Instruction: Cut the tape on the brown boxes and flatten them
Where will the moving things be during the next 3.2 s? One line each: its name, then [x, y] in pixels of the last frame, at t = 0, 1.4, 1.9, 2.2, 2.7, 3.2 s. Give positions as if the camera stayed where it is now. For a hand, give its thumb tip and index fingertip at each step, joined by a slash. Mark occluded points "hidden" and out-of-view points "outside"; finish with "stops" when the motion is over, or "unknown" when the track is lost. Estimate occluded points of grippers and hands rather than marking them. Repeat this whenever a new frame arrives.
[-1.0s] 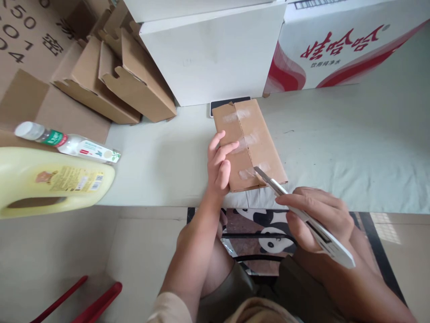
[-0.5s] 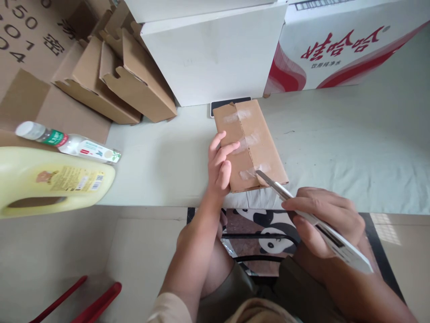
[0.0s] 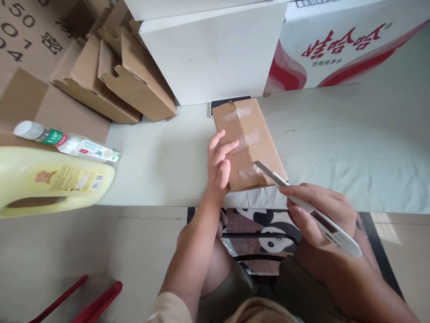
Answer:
small brown cardboard box: [249, 144] [256, 148] [258, 155] [260, 153] [253, 148] [255, 140]
white utility knife: [308, 208] [362, 231] [330, 166] [298, 153] [302, 151] [302, 151]
left hand: [223, 162]/[237, 144] [230, 164]/[244, 146] [234, 169]/[248, 153] [234, 167]/[248, 151] [226, 165]/[237, 149] [205, 147]/[218, 145]
right hand: [289, 203]/[277, 198] [331, 210]/[315, 203] [306, 170]/[323, 148] [283, 171]/[289, 156] [281, 168]/[273, 167] [293, 172]/[280, 160]

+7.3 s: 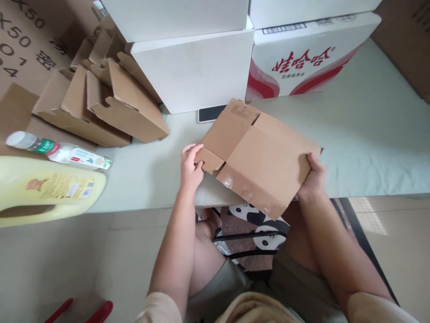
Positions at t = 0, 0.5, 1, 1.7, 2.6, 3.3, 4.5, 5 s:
small brown cardboard box: [259, 158] [350, 164] [395, 49] [352, 58] stops
small brown cardboard box: [129, 105] [129, 105] [129, 105] [129, 105] [149, 106] [232, 142] [239, 144] [240, 145]
left hand: [197, 163]/[203, 146] [212, 164]/[214, 155] [218, 163]/[222, 164] [201, 164]/[207, 158] [171, 161]/[171, 155] [180, 158]/[197, 146] [197, 147]/[194, 136] [195, 145]/[203, 141]

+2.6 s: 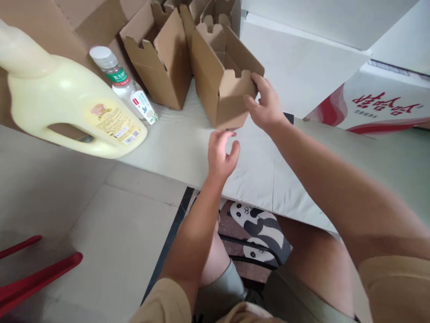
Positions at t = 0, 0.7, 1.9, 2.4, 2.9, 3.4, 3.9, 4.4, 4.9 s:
small brown cardboard box: [225, 79] [304, 148] [304, 154] [303, 155] [281, 140] [295, 130] [301, 127] [307, 139] [302, 143]
left hand: [233, 142]/[235, 135] [274, 143]/[271, 138] [278, 140]/[274, 127] [273, 137]/[275, 136] [243, 134]/[251, 128] [239, 133]/[242, 133] [242, 131]/[244, 134] [250, 140]/[250, 149] [279, 157]/[269, 172]
right hand: [244, 96]/[247, 77] [337, 170]/[318, 164] [339, 165]/[367, 142] [354, 169]/[348, 154] unknown

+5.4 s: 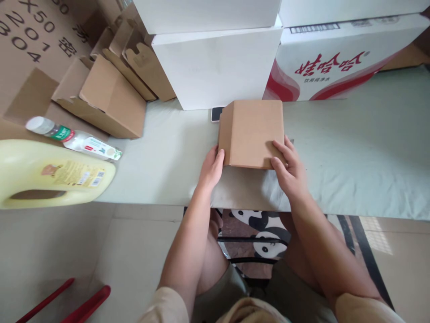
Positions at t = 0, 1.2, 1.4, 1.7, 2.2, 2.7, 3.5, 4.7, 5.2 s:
small brown cardboard box: [251, 135] [230, 153] [224, 157] [223, 163] [229, 164] [259, 170] [267, 175] stops
white utility knife: [288, 174] [288, 174] [288, 174] [288, 174] [285, 156] [359, 148] [301, 187] [274, 178] [282, 179]
left hand: [222, 148]/[223, 145] [200, 148]/[197, 131] [194, 151]/[183, 127] [195, 142]/[195, 130] [201, 145]/[205, 132] [225, 157]/[230, 141] [240, 163]/[245, 145] stops
right hand: [270, 157]/[270, 143] [251, 192]/[236, 192] [251, 201]/[237, 200] [278, 162]/[267, 162] [283, 168]/[280, 156] [363, 140]/[344, 147] [270, 180]/[279, 174] [263, 178]/[266, 174] [272, 175]/[270, 174]

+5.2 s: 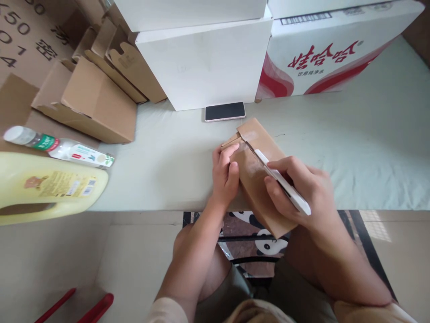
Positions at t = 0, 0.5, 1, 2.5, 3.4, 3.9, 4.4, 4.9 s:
white utility knife: [279, 179] [284, 184] [296, 187] [312, 192] [323, 204] [321, 204] [329, 206] [339, 208]
right hand: [268, 176]/[266, 174] [268, 178]/[271, 177] [281, 177]/[280, 181] [305, 180]/[296, 191] [317, 192]/[311, 204] [311, 189]/[305, 199] [320, 191]/[316, 205] [319, 188]/[327, 209]

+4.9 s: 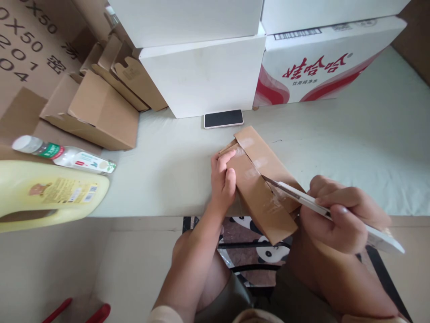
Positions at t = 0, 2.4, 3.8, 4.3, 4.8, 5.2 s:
small brown cardboard box: [263, 182] hidden [243, 150] [248, 145] [246, 144] [201, 120]
white utility knife: [333, 215] [292, 151] [292, 151] [292, 151] [292, 151] [297, 155]
right hand: [313, 195]/[321, 216] [280, 164]/[275, 162] [266, 171]/[274, 148] [279, 162]/[280, 147] [286, 159]/[282, 146] [281, 164]/[286, 151]

